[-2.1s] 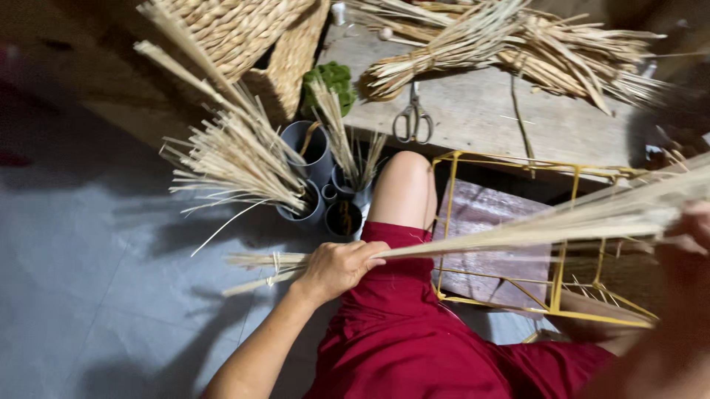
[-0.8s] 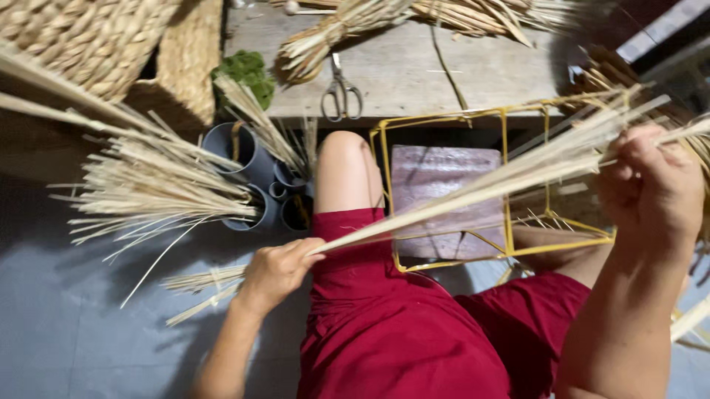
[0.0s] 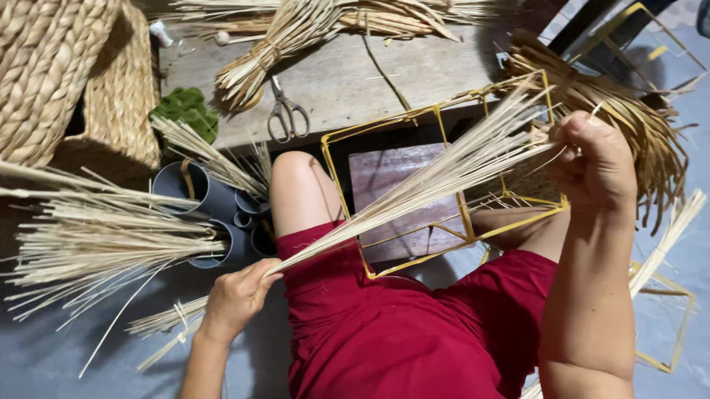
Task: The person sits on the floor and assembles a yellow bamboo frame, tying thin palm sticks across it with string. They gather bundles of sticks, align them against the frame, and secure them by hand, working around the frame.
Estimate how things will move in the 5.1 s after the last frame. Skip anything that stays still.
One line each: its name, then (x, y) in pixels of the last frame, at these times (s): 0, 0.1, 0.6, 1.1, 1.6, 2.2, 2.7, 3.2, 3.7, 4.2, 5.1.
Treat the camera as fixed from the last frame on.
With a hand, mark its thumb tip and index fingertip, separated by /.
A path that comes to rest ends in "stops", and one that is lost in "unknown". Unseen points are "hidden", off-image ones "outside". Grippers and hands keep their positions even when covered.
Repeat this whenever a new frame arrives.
large bundle of pale palm sticks: (361, 224) (360, 227) (354, 214) (361, 229) (356, 240) (305, 219) (173, 135) (272, 114) (277, 117) (355, 114) (481, 201)
slim tied bundle of palm sticks: (3, 168) (3, 168) (3, 168) (3, 168) (3, 168) (3, 168) (3, 168) (3, 168) (3, 168) (3, 168) (56, 174)
slim tied bundle of palm sticks: outside outside outside outside outside outside outside outside outside outside (28, 183)
left hand: (280, 274)/(278, 262) (278, 275)/(277, 262) (273, 272)/(272, 262) (281, 285)/(279, 274) (282, 287)/(281, 277) (245, 280)/(245, 278) (158, 116)/(194, 122) (266, 94)/(286, 96) (267, 93)/(287, 101) (347, 80)/(370, 87) (184, 191)/(161, 186)
right hand: (581, 121)/(571, 139) (592, 127)/(578, 146) (647, 117)/(617, 113) (579, 90)/(580, 74) (526, 133)/(524, 122) (685, 88)/(671, 96) (451, 185)/(437, 184) (335, 228)/(349, 211) (392, 260)/(405, 274) (471, 222)/(455, 215) (474, 201)/(470, 207)

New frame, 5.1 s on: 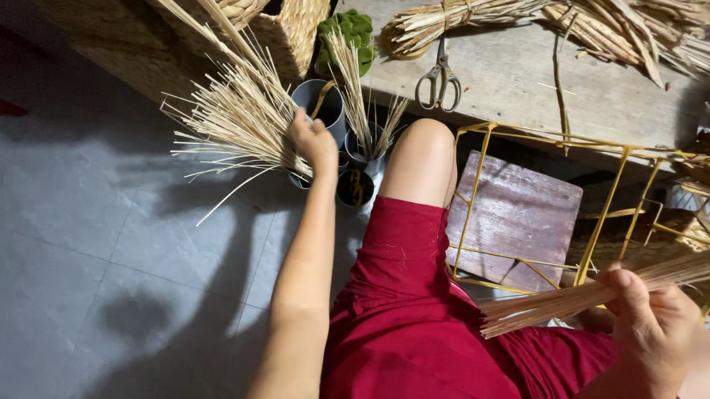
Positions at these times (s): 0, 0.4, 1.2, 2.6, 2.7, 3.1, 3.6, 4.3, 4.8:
large bundle of pale palm sticks: (632, 283) (622, 275) (621, 272) (621, 273) (614, 273) (612, 271) (615, 266) (695, 227) (622, 242)
slim tied bundle of palm sticks: (246, 50) (252, 43) (280, 37) (331, 35) stops
slim tied bundle of palm sticks: (222, 48) (222, 47) (247, 53) (239, 26) stops
pair of thin loose palm sticks: hidden hidden hidden hidden hidden (212, 25) (166, 12) (498, 31) (517, 73)
left hand: (315, 115)/(299, 100) (302, 110)/(281, 95) (313, 84)/(278, 58) (334, 87)/(341, 84) (312, 73)/(320, 65) outside (78, 17)/outside (473, 8)/(476, 6) (369, 80)/(361, 68)
right hand: (624, 278)/(611, 281) (604, 271)/(590, 275) (596, 273)/(583, 276) (585, 277)/(572, 275) (582, 274)/(568, 274) (578, 274)/(567, 272) (574, 275)/(560, 273) (581, 268)/(568, 268) (586, 251)/(573, 253)

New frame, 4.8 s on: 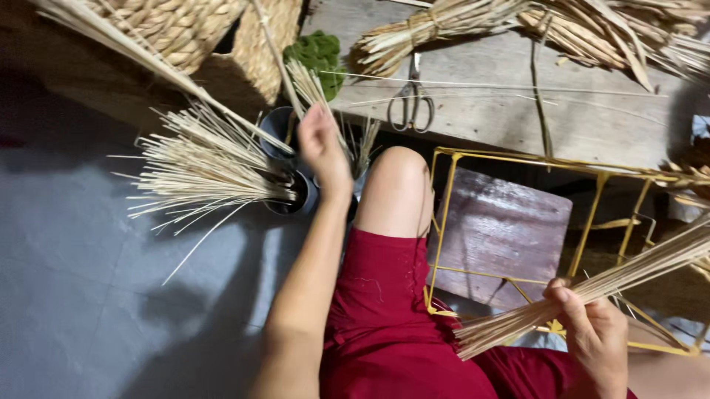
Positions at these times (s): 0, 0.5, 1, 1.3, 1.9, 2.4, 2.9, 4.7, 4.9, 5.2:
large bundle of pale palm sticks: (605, 284) (591, 286) (614, 304) (707, 336) (692, 187) (584, 131) (638, 193) (617, 254) (648, 259) (709, 261)
slim tied bundle of palm sticks: (275, 50) (263, 67) (113, 136) (210, 199) outside (684, 189) hidden hidden hidden hidden
slim tied bundle of palm sticks: (166, 72) (166, 72) (166, 72) (166, 72) (166, 72) (166, 72) (166, 72) hidden (192, 150) (593, 214)
left hand: (326, 116)/(316, 103) (298, 99)/(288, 99) outside/(19, 12) outside (666, 199)/(668, 159) (582, 224)/(584, 199) (596, 275)/(603, 254) unknown
right hand: (565, 294)/(553, 293) (549, 300)/(538, 296) (561, 314)/(547, 313) (622, 339)/(606, 332) (538, 248)/(534, 238) (481, 236)/(490, 230) (489, 239)/(496, 235) (515, 249)/(514, 249) (520, 257)/(518, 259) (539, 267)/(538, 266)

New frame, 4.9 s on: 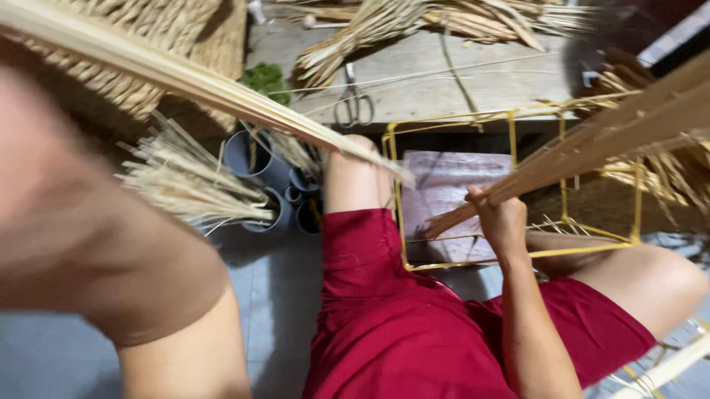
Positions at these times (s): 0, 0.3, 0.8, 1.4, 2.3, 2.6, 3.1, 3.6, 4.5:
large bundle of pale palm sticks: (566, 158) (602, 140) (512, 95) (603, 136) (518, 183) (455, 187) (462, 245) (448, 250) (418, 241)
slim tied bundle of palm sticks: (166, 72) (463, 75) (479, 36) hidden hidden hidden hidden hidden hidden
left hand: outside outside (480, 144)/(486, 143) (604, 138)/(622, 117) (489, 216)/(502, 219) (407, 231)/(409, 230) (387, 292)/(392, 290) (386, 293)/(387, 299) (380, 270)/(388, 266)
right hand: (472, 190)/(473, 195) (485, 189)/(487, 191) (449, 194)/(452, 194) (473, 189)/(466, 183) (378, 269)/(367, 269) (471, 254)/(452, 261) (608, 230)/(598, 233) (645, 250)/(622, 265) outside

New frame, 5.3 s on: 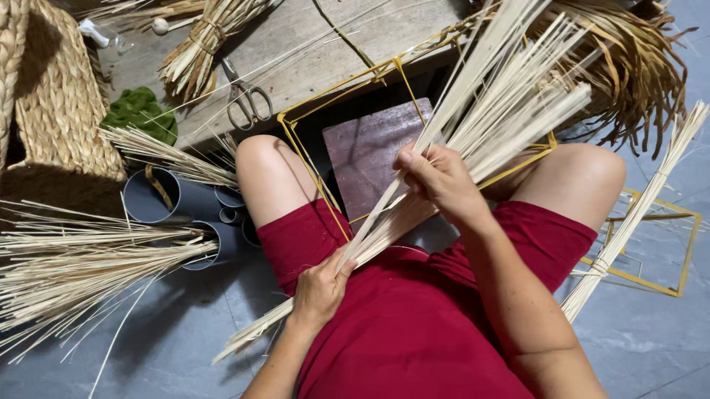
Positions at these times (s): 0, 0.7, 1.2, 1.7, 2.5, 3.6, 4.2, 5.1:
large bundle of pale palm sticks: (399, 216) (359, 200) (219, 76) (302, 76) (307, 22) (306, 14) (299, 13) outside
left hand: (353, 261)/(349, 243) (307, 252)/(314, 242) (195, 18)/(224, 33) (281, 19)/(301, 31) outside outside outside outside/(324, 7)
right hand: (405, 156)/(396, 165) (699, 59)/(679, 71) (489, 136)/(475, 134) (359, 167)/(368, 169) (477, 201)/(465, 214) (364, 98)/(377, 84) (377, 130)/(386, 124) outside

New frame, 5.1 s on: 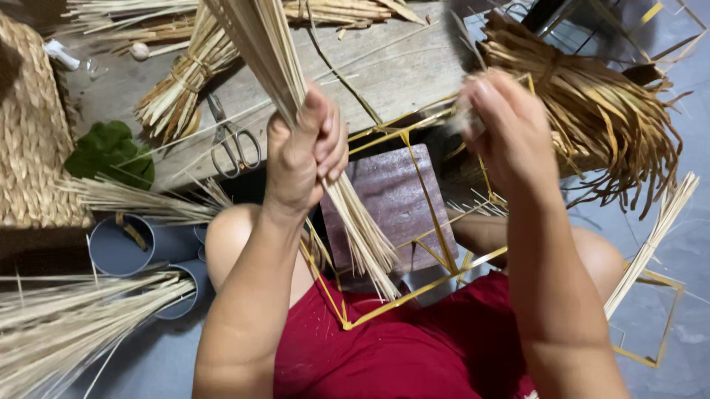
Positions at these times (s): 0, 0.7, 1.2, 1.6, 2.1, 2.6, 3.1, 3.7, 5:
large bundle of pale palm sticks: (297, 116) (268, 79) (274, 65) (278, 78) (289, 79) (318, 96) (323, 100) (333, 106) (425, 123)
short pale tying strip: hidden (358, 43) (358, 43) (370, 42) (328, 18) (355, 61) (379, 68) (385, 84) (461, 115)
left hand: (307, 99)/(325, 133) (305, 90)/(323, 110) (306, 77)/(326, 93) (315, 84)/(328, 86) (332, 81)/(334, 75) (360, 112)/(362, 110) (365, 119)/(365, 120) (365, 121)/(365, 127) (432, 165)/(425, 155)
right hand: (485, 93)/(469, 108) (395, 3)/(392, 2) (383, 74)/(392, 65) (381, 55)/(383, 59) (381, 38)/(382, 37) (384, 110)/(389, 104) (422, 122)/(431, 89) (435, 113)/(428, 109) (472, 141)/(469, 95)

